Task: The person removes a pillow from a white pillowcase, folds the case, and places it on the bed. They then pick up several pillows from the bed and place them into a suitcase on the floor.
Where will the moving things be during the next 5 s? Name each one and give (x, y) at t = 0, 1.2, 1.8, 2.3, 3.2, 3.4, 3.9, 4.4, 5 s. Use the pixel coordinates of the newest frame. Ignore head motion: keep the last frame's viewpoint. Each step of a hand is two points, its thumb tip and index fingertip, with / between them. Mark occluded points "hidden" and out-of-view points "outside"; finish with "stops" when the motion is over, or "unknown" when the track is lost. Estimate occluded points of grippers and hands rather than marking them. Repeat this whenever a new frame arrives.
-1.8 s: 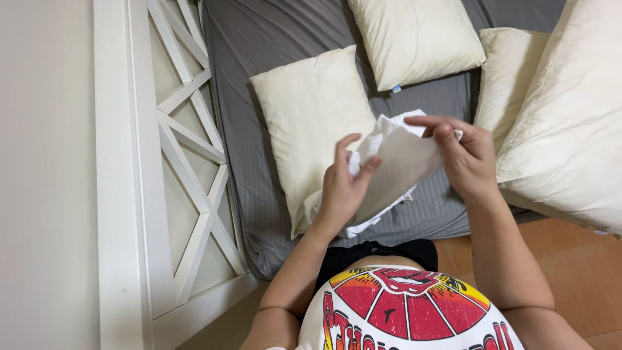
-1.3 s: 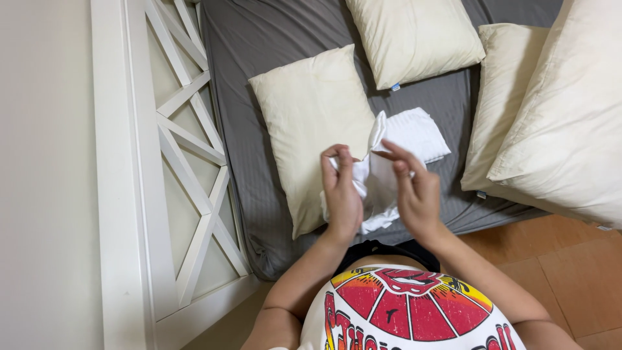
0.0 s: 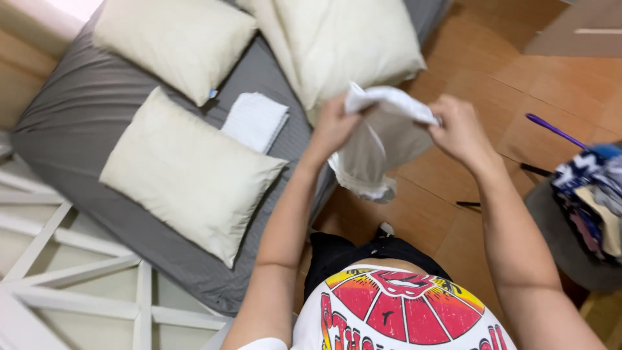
white striped pillowcase: (379, 138) (444, 153) (451, 142) (476, 136) (455, 178) (451, 177) (435, 159) (453, 151) (539, 155)
left hand: (367, 111)/(372, 97) (399, 133)/(411, 125) (388, 162)/(382, 136) (312, 169)/(319, 168) (451, 161)/(458, 123) (436, 142)/(451, 132) (400, 121)/(411, 115) (407, 92)/(422, 76) (441, 158)/(456, 160)
right hand: (429, 116)/(425, 111) (514, 149)/(504, 140) (529, 91)/(533, 81) unknown

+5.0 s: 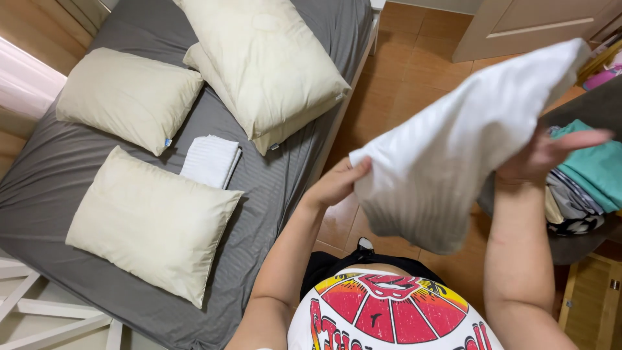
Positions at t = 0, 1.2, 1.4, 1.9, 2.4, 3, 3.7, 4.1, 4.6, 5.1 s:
white striped pillowcase: (452, 146) (362, 167) (367, 163) (401, 109) (447, 103) (424, 110) (435, 108) (424, 116) (417, 143) (390, 142)
left hand: (370, 164)/(389, 163) (304, 143)/(316, 142) (312, 146)/(298, 138) (374, 167)/(362, 147) (366, 165)/(348, 141) (365, 162)/(357, 153) (407, 204)/(364, 157) (404, 179)/(363, 148) (363, 191)/(366, 185) (362, 187)/(340, 156)
right hand: (504, 132)/(489, 115) (420, 139)/(406, 142) (413, 133)/(398, 136) (395, 133)/(411, 98) (423, 114)/(483, 81) (402, 123)/(432, 91) (429, 115)/(500, 91) (417, 125)/(480, 101) (440, 124)/(492, 102) (421, 130)/(408, 120)

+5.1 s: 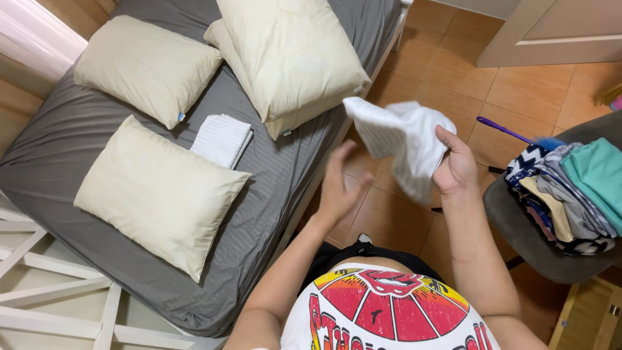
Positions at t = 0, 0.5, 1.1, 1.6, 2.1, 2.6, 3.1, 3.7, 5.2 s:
white striped pillowcase: (406, 138) (384, 176) (255, 194) (157, 215) (60, 203) (173, 212) (199, 225) (185, 229) (157, 213)
left hand: (374, 181)/(354, 147) (321, 163)/(333, 163) (219, 205)/(235, 193) (114, 216)/(138, 199) (78, 272)/(90, 240) (210, 252)/(215, 253) (243, 276)/(245, 277) (214, 260)/(220, 258) (139, 236)/(141, 248)
right hand: (440, 128)/(428, 117) (415, 139)/(405, 135) (307, 142)/(297, 149) (187, 139)/(191, 151) (156, 168)/(157, 167) (237, 203)/(245, 203) (268, 211)/(271, 207) (225, 202)/(238, 196) (174, 167)/(179, 163)

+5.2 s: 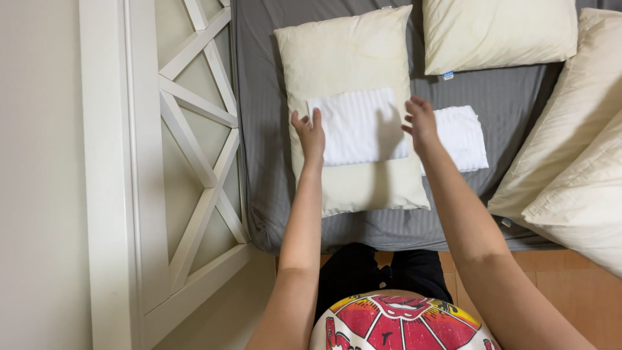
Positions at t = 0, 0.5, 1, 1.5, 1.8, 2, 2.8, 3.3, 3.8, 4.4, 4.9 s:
white striped pillowcase: (358, 126) (354, 127) (465, 126) (474, 111) (449, 184) stops
cream pillow: (350, 102) (350, 102) (350, 102) (350, 102) (350, 102) (350, 102) (350, 102) (350, 102) (350, 102) (350, 102) (361, 142)
cream pillow: (588, 199) (588, 199) (588, 199) (588, 199) (588, 199) (588, 199) (588, 199) outside (543, 195) (265, 168) (250, 149)
left hand: (315, 113)/(297, 114) (326, 147)/(311, 146) (402, 146)/(402, 142) (428, 155)/(410, 142) (430, 152)/(421, 135) (425, 153)/(417, 136) (479, 174)/(449, 157) outside/(605, 205) (487, 236)/(476, 197) (248, 222)/(230, 217) (328, 185)/(304, 159)
right hand: (410, 103)/(410, 99) (383, 143)/(393, 140) (480, 140)/(477, 135) (469, 152)/(493, 141) (433, 147)/(439, 130) (432, 148)/(436, 132) (532, 172)/(532, 160) outside (601, 222)/(574, 199) (348, 178)/(364, 171) (383, 179)/(413, 176)

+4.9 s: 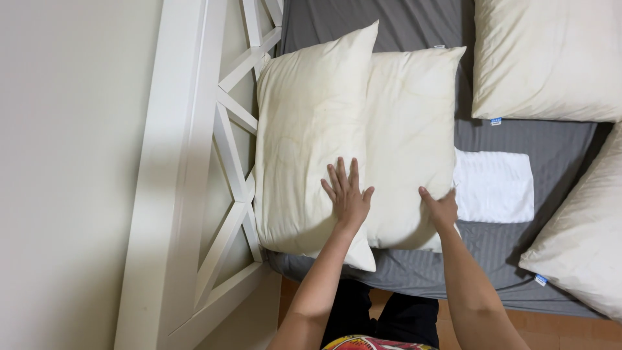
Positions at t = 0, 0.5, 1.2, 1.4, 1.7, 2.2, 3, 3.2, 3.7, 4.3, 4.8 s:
cream pillow: (406, 148) (449, 163) (408, 148) (322, 154) (309, 171) (309, 171) (309, 171) (309, 171) (309, 171) (309, 171) hidden
cream pillow: (313, 146) (383, 170) stops
cream pillow: (588, 233) (588, 233) (588, 233) (588, 233) (588, 233) (588, 233) (588, 233) (588, 233) (613, 210) (619, 263) (394, 204)
left hand: (373, 187)/(354, 159) (370, 192)/(361, 176) (282, 172)/(252, 138) (269, 184)/(238, 165) (292, 175)/(264, 146) (307, 179)/(289, 161) (371, 178)/(350, 160) (462, 227)/(444, 203) (556, 258)/(530, 237) outside (267, 290)/(249, 264)
right hand: (421, 186)/(450, 187) (486, 177)/(475, 193) (534, 222)/(520, 232) (394, 215)/(396, 212) (330, 196)/(344, 163) (319, 183)/(330, 159) (380, 207)/(382, 188) (468, 230)/(483, 218) (577, 265)/(598, 276) (595, 280)/(564, 252) (507, 210)/(499, 187)

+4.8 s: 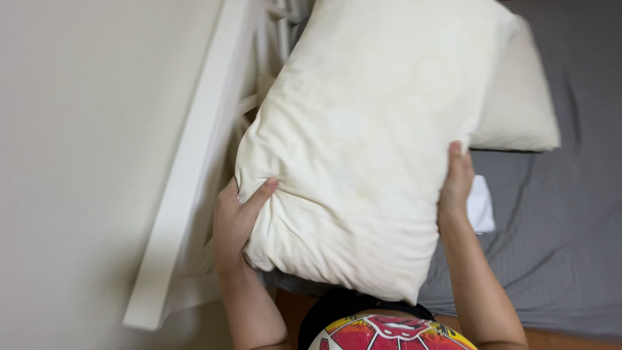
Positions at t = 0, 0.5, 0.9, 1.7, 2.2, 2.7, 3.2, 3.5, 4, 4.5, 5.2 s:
cream pillow: (369, 146) (314, 166) (316, 161) (316, 161) (316, 161) (316, 161) (316, 161) (316, 161) (316, 161) (316, 161) hidden
cream pillow: (520, 97) (520, 97) (520, 97) (520, 97) (520, 97) (468, 110) (491, 111) (482, 147) (529, 150) (297, 163) (281, 215)
left hand: (276, 185)/(264, 182) (296, 146)/(281, 130) (316, 171)/(300, 157) (310, 170)/(291, 158) (441, 161)/(428, 152) (423, 151)/(419, 157) (473, 140)/(476, 144) (460, 159)/(460, 153) outside (95, 322)/(101, 275) (229, 247)/(198, 235)
right hand: (454, 144)/(453, 140) (311, 146)/(322, 119) (320, 171)/(322, 150) (326, 174)/(328, 153) (460, 176)/(459, 169) (476, 181)/(472, 179) (560, 171)/(576, 184) (538, 200)/(512, 207) (572, 236)/(560, 222) (441, 215)/(430, 221) (309, 227)/(345, 192)

